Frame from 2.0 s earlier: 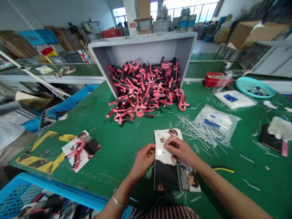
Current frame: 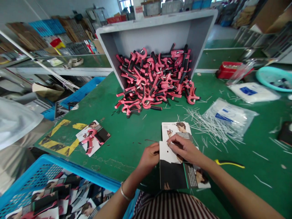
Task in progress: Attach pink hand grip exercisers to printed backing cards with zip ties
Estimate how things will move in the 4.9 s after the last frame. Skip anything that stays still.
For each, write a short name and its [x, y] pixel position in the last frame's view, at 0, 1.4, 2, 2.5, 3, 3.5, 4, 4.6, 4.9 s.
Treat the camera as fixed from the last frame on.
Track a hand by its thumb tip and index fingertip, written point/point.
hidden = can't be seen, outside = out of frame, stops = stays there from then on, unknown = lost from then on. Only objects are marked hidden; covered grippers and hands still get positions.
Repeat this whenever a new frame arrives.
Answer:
printed backing card: [182, 167] [172, 149] [179, 149] [182, 155] [179, 155] [178, 157] [178, 156] [177, 157] [176, 150]
pink hand grip exerciser: [192, 96] [192, 96] [191, 95] [183, 143] [179, 152] [180, 151] [180, 150] [179, 152] [181, 143]
white zip tie: [168, 145] [160, 141] [162, 152] [170, 161] hidden hidden hidden hidden hidden
left hand: [164, 152]/[170, 154] [158, 143]/[154, 141] [168, 159]/[163, 158] [163, 143]/[163, 132] [172, 141]/[178, 140] [179, 146]/[182, 146] [178, 144]/[182, 144] [178, 143]/[179, 144] [183, 158]/[185, 160]
right hand: [170, 145]/[168, 145] [186, 126]/[182, 123] [193, 100]/[194, 98] [195, 149]/[184, 141] [189, 163]/[183, 159] [182, 151]/[181, 153] [182, 153]/[181, 156] [182, 148]/[179, 147] [182, 145]/[180, 140]

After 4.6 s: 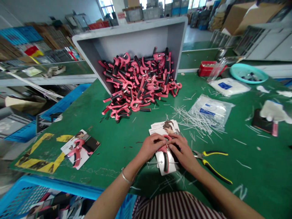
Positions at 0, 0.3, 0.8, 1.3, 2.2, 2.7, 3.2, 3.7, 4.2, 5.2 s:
printed backing card: [167, 155] [165, 147] [166, 151] [165, 148] [165, 147] [164, 147] [165, 148] [161, 146] stops
pink hand grip exerciser: [167, 149] [167, 140] [166, 142] [163, 146] [165, 144] [165, 144] [166, 145] [160, 143] [160, 146] [162, 144]
yellow and black cutting pliers: [208, 159] [208, 159] [208, 159] [208, 159] [208, 159] [208, 159] [208, 159] [205, 159] [209, 162] [176, 172]
white zip tie: hidden hidden hidden [156, 161] [164, 158] [163, 159] [165, 159] [150, 153] [152, 157] [155, 163]
white zip tie: [167, 142] [168, 142] [166, 148] [165, 147] [165, 147] [163, 145] [162, 143] [160, 140] [160, 143] hidden
left hand: [166, 141]/[167, 142] [171, 155]/[174, 156] [173, 164]/[168, 153] [154, 162]/[156, 158] [162, 159]/[165, 158] [162, 159]/[165, 161] [164, 162]/[165, 160] [150, 153]/[150, 150] [155, 153]/[154, 146] [156, 149]/[155, 145]
right hand: [170, 145]/[167, 145] [170, 143]/[167, 138] [170, 145]/[167, 145] [166, 159]/[168, 161] [169, 158]/[170, 160] [167, 159]/[168, 160] [169, 159]/[169, 161] [192, 167]/[190, 150] [208, 169]/[200, 165] [182, 181]/[179, 178]

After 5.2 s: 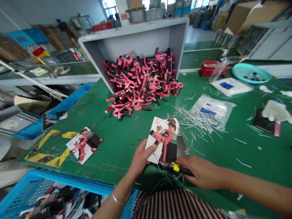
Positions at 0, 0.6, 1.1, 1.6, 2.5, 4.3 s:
printed backing card: [162, 142] [156, 134] [117, 129] [79, 143] stops
printed backing card: [181, 145] [181, 145] [181, 145] [181, 145] [172, 136] [152, 141]
pink hand grip exerciser: [163, 141] [156, 131] [118, 128] [76, 144] stops
yellow and black cutting pliers: [176, 167] [168, 169] [185, 176] [206, 160] stops
white zip tie: hidden hidden hidden [192, 124] [169, 133] [165, 145]
left hand: [157, 145]/[156, 142] [151, 141]/[151, 134] [123, 136]/[122, 134] unknown
right hand: [182, 176]/[179, 173] [172, 175]/[158, 177] [188, 184]/[181, 175] [192, 126]/[190, 126] [177, 129]/[177, 134] [160, 142]/[158, 140]

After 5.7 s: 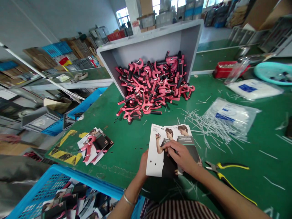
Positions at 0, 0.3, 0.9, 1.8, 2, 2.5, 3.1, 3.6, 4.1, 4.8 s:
printed backing card: [163, 151] [162, 150] [173, 150] [176, 154] [178, 163] [179, 162] [180, 161] [188, 162] [192, 162] [188, 172]
white zip tie: hidden hidden [198, 130] [189, 132] [175, 142] [173, 143] [168, 137] [177, 144] [179, 137] [175, 145]
right hand: [169, 149]/[163, 150] [163, 150]/[162, 152] [198, 134]/[197, 134] [189, 132]/[188, 133] [180, 144]/[179, 144] [182, 146]/[184, 148] [172, 141]/[172, 142] [176, 146]/[175, 145] [176, 140]/[178, 140] [172, 146]/[176, 147]

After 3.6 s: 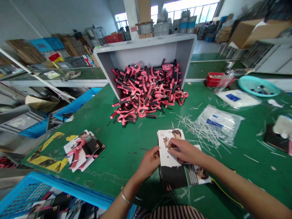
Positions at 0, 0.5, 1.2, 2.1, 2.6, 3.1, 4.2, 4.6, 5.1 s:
printed backing card: [182, 167] [186, 167] [181, 178] [181, 176] [171, 172] [172, 177] [171, 154] [171, 156] [169, 157]
pink hand grip exerciser: hidden hidden hidden hidden hidden hidden [173, 125] [170, 152] [170, 152]
white zip tie: [171, 149] [173, 142] [170, 150] [168, 145] [164, 147] [157, 160] [165, 166] hidden hidden
left hand: [165, 157]/[164, 156] [158, 163]/[159, 156] [165, 166]/[164, 157] [154, 169]/[159, 167] [156, 161]/[160, 159] [153, 158]/[153, 153] [153, 147]/[149, 136] [163, 152]/[164, 149] [168, 146]/[170, 145]
right hand: [171, 151]/[170, 150] [170, 145]/[172, 145] [167, 151]/[171, 152] [162, 150]/[164, 150] [162, 150]/[160, 151] [159, 163]/[160, 164] [187, 127]/[180, 135] [183, 154]/[187, 164] [173, 156]/[170, 156]

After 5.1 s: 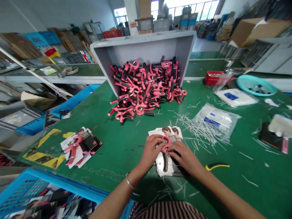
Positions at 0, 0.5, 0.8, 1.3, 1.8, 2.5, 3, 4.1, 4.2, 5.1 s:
white zip tie: hidden hidden hidden hidden hidden [165, 169] [162, 159] [164, 162] stops
left hand: [165, 143]/[167, 143] [166, 145]/[168, 145] [166, 145]/[169, 145] [165, 146]/[168, 144] [164, 143]/[166, 144] [162, 167]/[161, 162] [159, 163]/[162, 160] [164, 163]/[165, 164] [163, 163]/[164, 164] [159, 164]/[161, 166]
right hand: [169, 153]/[167, 153] [169, 148]/[168, 149] [170, 149]/[168, 150] [169, 150]/[165, 148] [167, 146]/[166, 146] [170, 168]/[170, 168] [166, 161]/[165, 162] [166, 163]/[166, 165] [167, 161]/[168, 164] [165, 165]/[166, 165]

